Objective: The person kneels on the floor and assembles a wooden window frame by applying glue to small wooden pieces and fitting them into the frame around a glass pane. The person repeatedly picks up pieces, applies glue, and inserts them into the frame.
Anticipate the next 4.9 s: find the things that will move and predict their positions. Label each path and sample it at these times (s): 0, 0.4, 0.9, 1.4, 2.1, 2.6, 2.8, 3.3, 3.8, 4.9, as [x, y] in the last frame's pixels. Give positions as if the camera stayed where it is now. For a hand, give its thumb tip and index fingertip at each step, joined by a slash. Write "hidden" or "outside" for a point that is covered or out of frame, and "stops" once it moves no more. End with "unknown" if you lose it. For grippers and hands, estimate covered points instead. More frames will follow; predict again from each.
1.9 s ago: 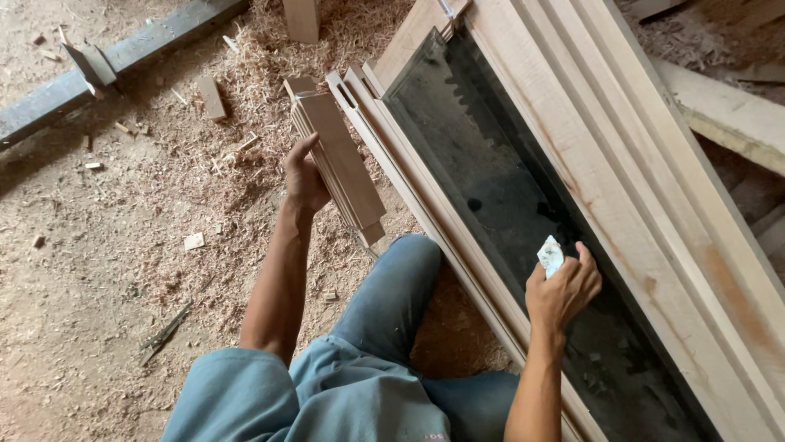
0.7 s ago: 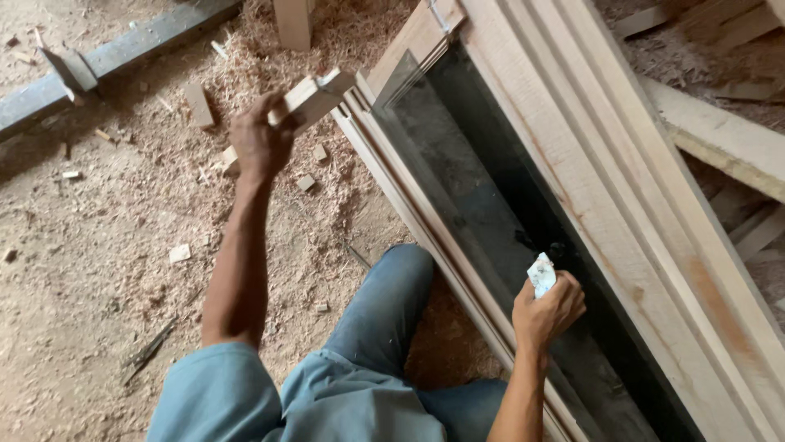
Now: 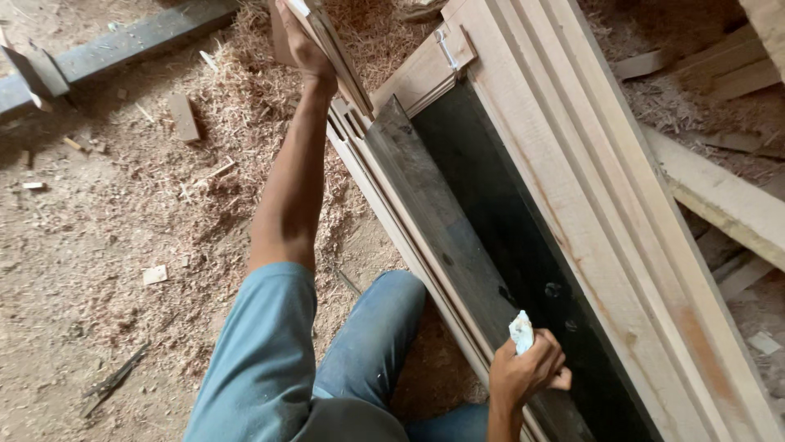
white and blue glue pouch: [522, 334] [519, 337] [518, 337] [522, 335] [534, 319] [550, 386] outside outside outside outside
short wooden rail with tenons: [329, 52] [338, 57] [347, 51] [367, 81] [389, 94] [474, 59] stops
dark glass pane: [472, 270] [467, 268] [466, 265] [474, 269] [511, 300] [465, 188] stops
left hand: [283, 19]/[277, 1] [295, 14]/[335, 30] [315, 18]/[346, 34] [345, 43]/[364, 60] [357, 98]/[363, 88] [456, 248]/[450, 247] [517, 317]/[516, 314] [530, 338]/[535, 334] [515, 370]/[516, 357] outside
right hand: [519, 330]/[529, 335] [516, 329]/[526, 338] [514, 331]/[524, 339] [523, 329]/[531, 336] [534, 316]/[543, 322] [545, 377]/[559, 377] outside outside outside outside

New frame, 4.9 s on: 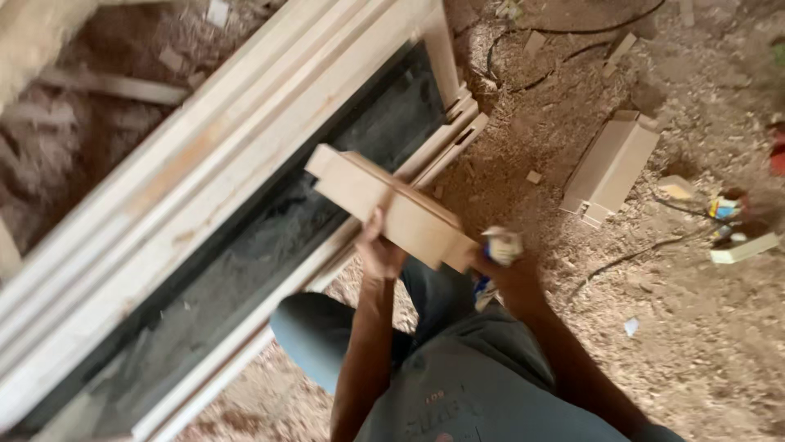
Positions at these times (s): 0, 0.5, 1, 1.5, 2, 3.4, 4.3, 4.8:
white and blue glue pouch: [499, 249] [404, 280] [373, 289] [367, 294] [340, 331] [308, 336] [303, 319] [307, 321]
short wooden rail with tenons: [390, 209] [266, 266] [258, 286] [257, 296] [234, 322] [217, 368] [233, 359] [235, 361]
left hand: [377, 213]/[390, 185] [271, 279]/[263, 243] [263, 290]/[250, 266] [262, 297]/[250, 279] [246, 320]/[233, 305] [199, 370]/[210, 357] [211, 367]/[238, 333] [215, 367]/[239, 331]
right hand: [475, 247]/[477, 247] [417, 266]/[416, 282] [367, 279]/[386, 279] [357, 301]/[386, 289] [341, 335]/[364, 314] [311, 347]/[317, 334] [303, 325]/[316, 318] [308, 325]/[322, 318]

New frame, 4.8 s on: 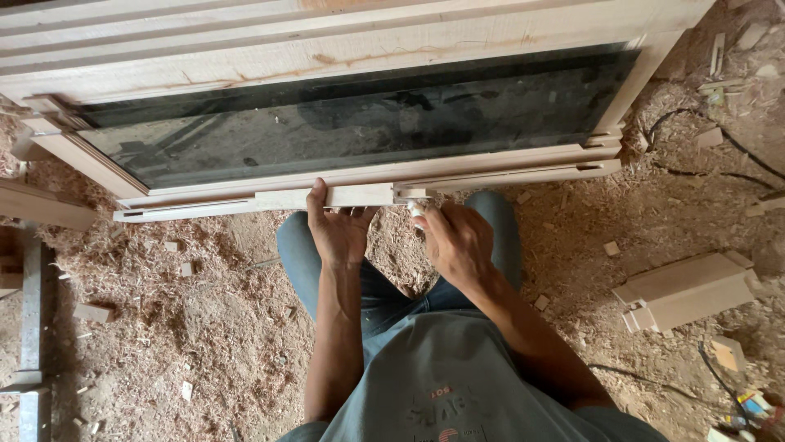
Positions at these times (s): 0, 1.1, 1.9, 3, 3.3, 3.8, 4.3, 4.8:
white and blue glue pouch: [417, 211] [444, 201] [438, 214] [522, 178] [526, 182] [477, 234] [547, 290] [534, 289]
short wooden rail with tenons: [337, 195] [401, 190] [403, 185] [367, 169] [368, 168] [384, 168] [421, 127] [387, 172]
left hand: [316, 187]/[341, 174] [404, 211]/[410, 161] [400, 199]/[411, 150] [383, 177]/[420, 144] [383, 175]/[423, 142] [400, 172]/[424, 133] [391, 104]/[423, 96] [388, 136]/[408, 128]
right hand: [417, 215]/[429, 218] [440, 207]/[453, 199] [445, 216]/[451, 209] [493, 186]/[480, 174] [491, 190]/[479, 183] [493, 235]/[488, 227] [529, 283]/[535, 288] [504, 287]/[514, 282]

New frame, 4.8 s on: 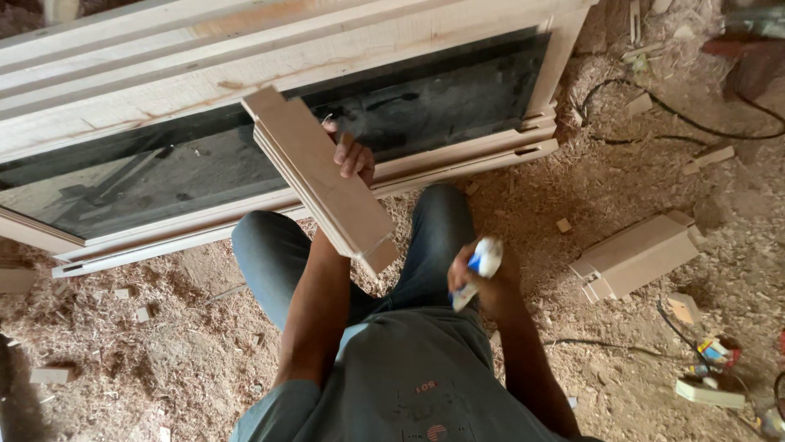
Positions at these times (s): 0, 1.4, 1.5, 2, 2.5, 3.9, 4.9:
white and blue glue pouch: [481, 265] [648, 112] [641, 107] [613, 74] [610, 53] [580, 77] [532, 266]
short wooden rail with tenons: [321, 179] [617, 102] [611, 99] [591, 76] [582, 64] [551, 65] [536, 67]
dark glass pane: [282, 147] [282, 147] [282, 147] [282, 147] [286, 135] [285, 135] [266, 149]
left hand: [316, 145]/[332, 133] [367, 224]/[365, 215] [364, 216]/[363, 206] [351, 114]/[341, 90] [358, 118]/[348, 86] [360, 132]/[351, 86] [413, 236]/[416, 219]
right hand: [452, 269]/[462, 262] [628, 95]/[657, 87] [620, 90]/[641, 84] [591, 68]/[622, 52] [588, 51]/[614, 37] [565, 76]/[577, 66] [582, 287]/[593, 295]

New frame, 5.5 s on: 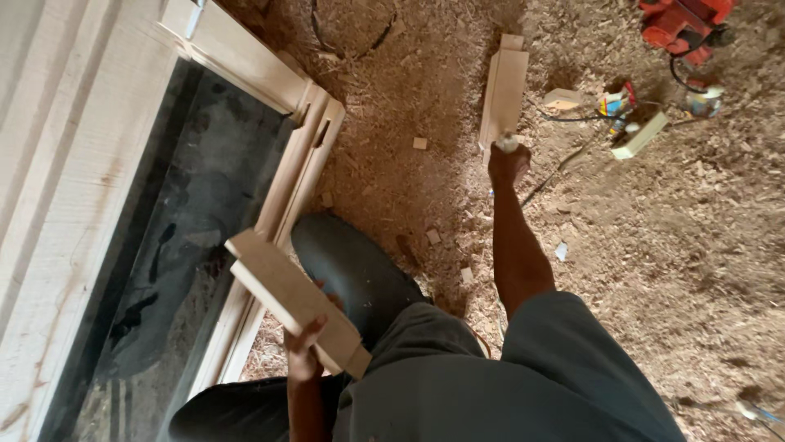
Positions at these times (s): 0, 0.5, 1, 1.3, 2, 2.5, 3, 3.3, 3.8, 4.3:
white and blue glue pouch: [505, 146] [466, 129] [321, 252] [257, 359] [224, 393] [218, 388] [218, 412] [205, 411] [197, 413] [188, 419]
short wooden rail with tenons: [298, 303] [298, 297] [200, 300] [94, 403] outside outside outside outside outside outside
short wooden rail with tenons: [504, 93] [479, 88] [452, 89] stops
left hand: [323, 319]/[312, 280] [325, 315]/[313, 278] [222, 340]/[223, 270] [111, 430]/[104, 353] outside/[74, 427] outside/[87, 421] outside/[98, 423] outside/[119, 428] outside outside
right hand: [502, 143]/[517, 139] [450, 133]/[463, 127] [325, 264]/[316, 231] [263, 371]/[245, 350] [232, 390]/[214, 383] [227, 380]/[205, 385] [228, 393]/[204, 399] [211, 407]/[195, 399] [215, 403]/[188, 401] [203, 411]/[177, 409]

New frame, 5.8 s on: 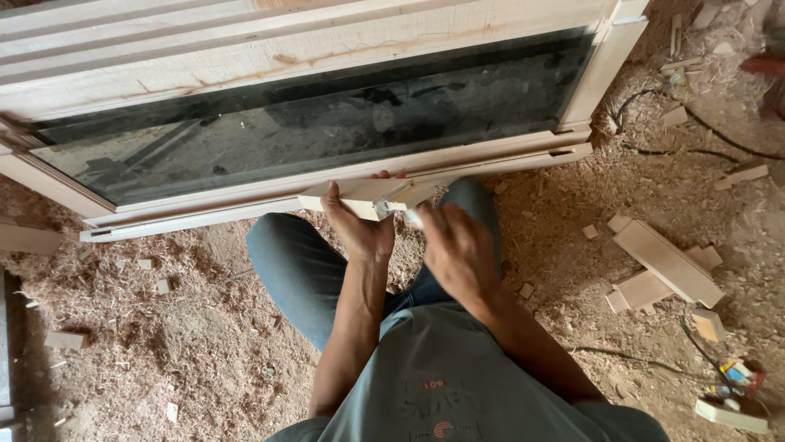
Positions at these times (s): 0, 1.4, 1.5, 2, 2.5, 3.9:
white and blue glue pouch: [416, 217] [438, 201] [428, 214] [431, 215] [454, 213] [485, 207]
short wooden rail with tenons: [365, 196] [408, 189] [407, 189] [411, 188] [375, 176] [332, 164]
left hand: [332, 187]/[358, 170] [402, 211]/[405, 165] [401, 211]/[404, 165] [403, 204]/[403, 161] [380, 194]/[402, 151] [357, 167]/[404, 153]
right hand: [430, 214]/[423, 206] [457, 197]/[446, 188] [454, 207]/[441, 194] [465, 213]/[445, 199] [479, 227]/[456, 205] [457, 207]/[435, 197]

